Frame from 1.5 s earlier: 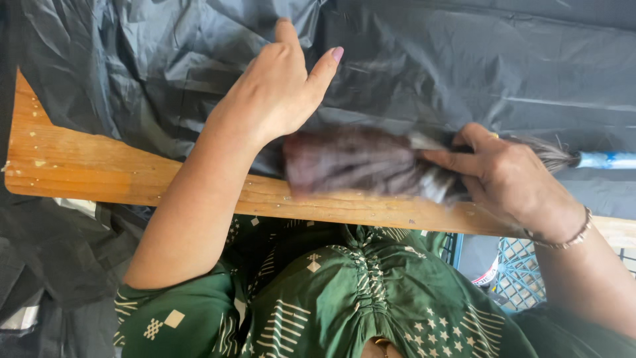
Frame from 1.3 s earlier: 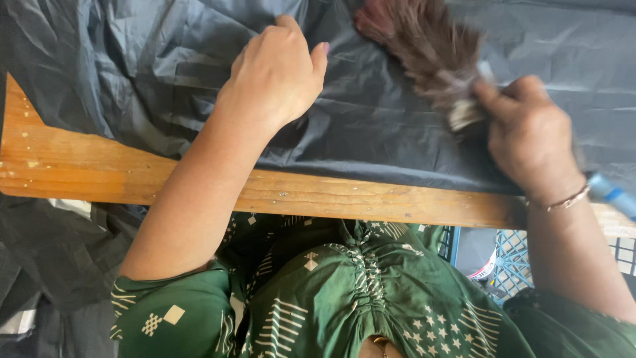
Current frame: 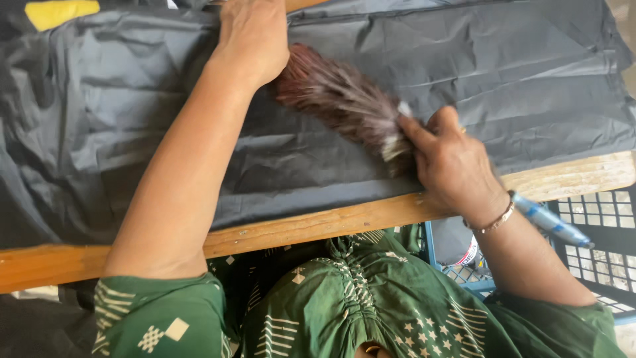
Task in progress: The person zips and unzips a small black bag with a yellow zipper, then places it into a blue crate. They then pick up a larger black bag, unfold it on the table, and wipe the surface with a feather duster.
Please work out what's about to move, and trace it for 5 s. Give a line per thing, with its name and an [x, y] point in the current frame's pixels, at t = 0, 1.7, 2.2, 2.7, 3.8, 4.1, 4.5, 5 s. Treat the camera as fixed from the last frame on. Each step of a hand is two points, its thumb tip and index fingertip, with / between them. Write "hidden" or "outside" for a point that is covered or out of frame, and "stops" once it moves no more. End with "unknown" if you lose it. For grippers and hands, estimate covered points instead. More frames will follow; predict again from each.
feather duster with blue handle: [402, 134] [437, 119] [418, 99] [419, 65] [417, 96] [479, 74] [380, 134] [366, 135]
large black bag with yellow trim: [318, 134] hidden hidden hidden [313, 130] [315, 126] [311, 124] [321, 115]
right hand: [423, 139]/[405, 108] [458, 135]/[433, 108] [428, 113]/[409, 85] [420, 75]/[415, 67] [441, 117]/[416, 79] [488, 96]/[471, 67] [402, 134]/[378, 126] [388, 143]/[359, 120]

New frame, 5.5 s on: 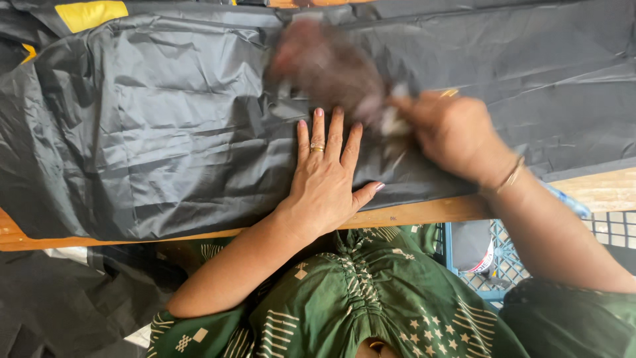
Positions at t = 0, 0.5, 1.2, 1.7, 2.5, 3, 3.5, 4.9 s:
feather duster with blue handle: [396, 111] [381, 142] [432, 127] [439, 88] [503, 39] [440, 38] [436, 17] [464, 20]
large black bag with yellow trim: [323, 114] [314, 121] [312, 125] [346, 113] [333, 134] [335, 135] [343, 122] [327, 119]
left hand: [380, 185]/[354, 141] [284, 140]/[275, 126] [279, 134]/[256, 102] [332, 84]/[333, 84] [314, 73]/[289, 28] [300, 46]/[311, 44] unknown
right hand: [425, 117]/[399, 96] [401, 142]/[375, 127] [456, 139]/[430, 115] [460, 99]/[448, 83] [506, 67]/[501, 40] [418, 57]/[436, 46] [441, 14]/[466, 13] [446, 9]/outside

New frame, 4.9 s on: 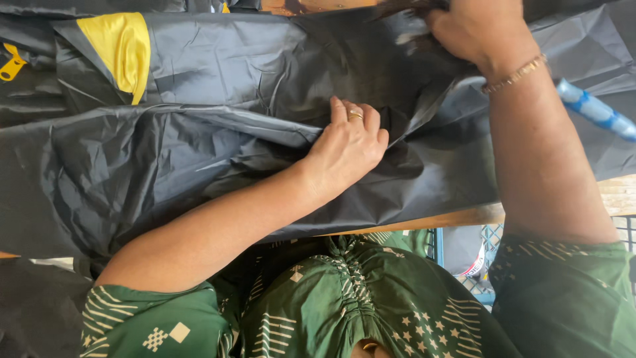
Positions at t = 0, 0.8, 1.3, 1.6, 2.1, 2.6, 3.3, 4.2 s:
feather duster with blue handle: [447, 25] [424, 28] [430, 67] [433, 93] [440, 139] [505, 54] [386, 95] [430, 153]
large black bag with yellow trim: [318, 124] [317, 126] [318, 127] [317, 128] [299, 150] [305, 123] [321, 121] [312, 128]
left hand: [371, 130]/[365, 129] [371, 165]/[377, 137] [396, 208]/[397, 193] [393, 223]/[391, 212] [387, 269]/[382, 250] [345, 148]/[336, 103] [306, 139]/[298, 112] [257, 112]/[258, 118]
right hand: [430, 15]/[446, 5] [408, 19]/[435, 15] unknown

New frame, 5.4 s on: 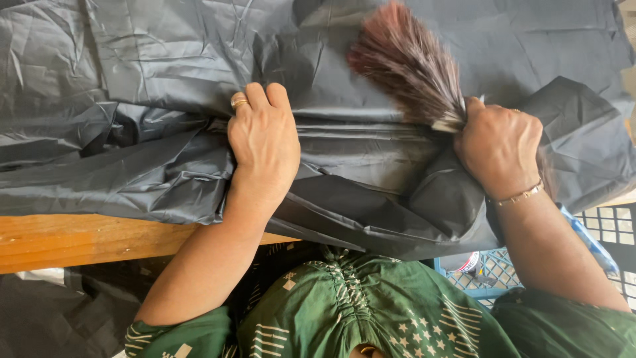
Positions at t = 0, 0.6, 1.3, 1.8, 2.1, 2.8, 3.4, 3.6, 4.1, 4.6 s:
feather duster with blue handle: [455, 119] [464, 88] [425, 30] [462, 29] [355, 114] [402, 40] [373, 64] [378, 78] [379, 94] [395, 80]
large black bag with yellow trim: [313, 119] [313, 112] [327, 113] stops
left hand: [264, 110]/[273, 106] [305, 135]/[329, 95] [329, 139]/[346, 105] [327, 138]/[344, 105] [319, 136]/[323, 123] [333, 135]/[348, 102] [338, 138]/[354, 110] [336, 136]/[353, 105] [320, 135]/[326, 119] [314, 136]/[325, 109]
right hand: [470, 127]/[476, 124] [450, 102]/[486, 98] [414, 36]/[407, 20] [462, 47]/[450, 38] [381, 124]/[355, 104] [398, 51]/[370, 29] [379, 76]/[358, 61] [391, 90]/[368, 69] [400, 113]/[374, 91] [412, 101]/[391, 83]

